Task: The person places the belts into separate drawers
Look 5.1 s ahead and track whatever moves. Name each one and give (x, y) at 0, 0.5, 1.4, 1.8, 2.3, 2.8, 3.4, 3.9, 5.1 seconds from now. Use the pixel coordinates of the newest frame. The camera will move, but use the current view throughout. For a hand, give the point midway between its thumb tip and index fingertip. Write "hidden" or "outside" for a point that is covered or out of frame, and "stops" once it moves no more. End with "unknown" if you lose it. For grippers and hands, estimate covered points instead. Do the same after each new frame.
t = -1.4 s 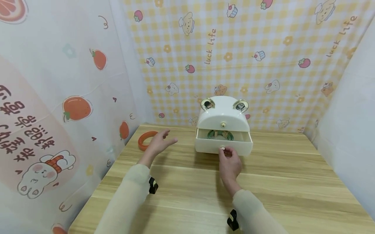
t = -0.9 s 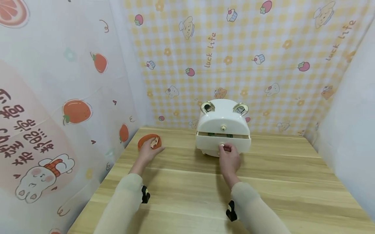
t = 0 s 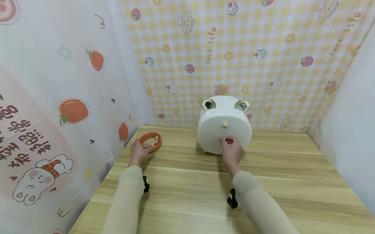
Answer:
orange coiled belt: (150, 141) (150, 141) (149, 141) (150, 141) (150, 141) (151, 143) (152, 144) (154, 145) (181, 139)
white curved bottom drawer: (220, 150) (220, 150) (222, 149) (222, 148) (223, 148) (223, 148) (225, 154) (226, 158) (229, 165)
left hand: (142, 142) (141, 143) (143, 146) (143, 146) (145, 147) (146, 148) (148, 149) (149, 150) (175, 143)
right hand: (222, 139) (226, 145) (221, 152) (220, 152) (221, 152) (221, 153) (222, 160) (222, 166) (223, 175)

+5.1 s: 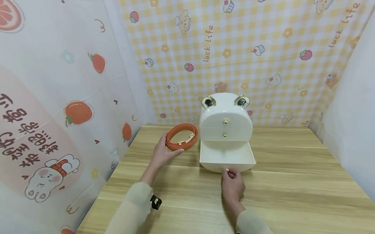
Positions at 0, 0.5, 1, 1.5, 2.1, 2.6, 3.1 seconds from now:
orange coiled belt: (182, 137) (204, 144) (219, 150) (225, 153) (223, 155) (222, 153) (221, 149)
left hand: (176, 141) (197, 147) (213, 153) (221, 155) (221, 155) (215, 150) (199, 147)

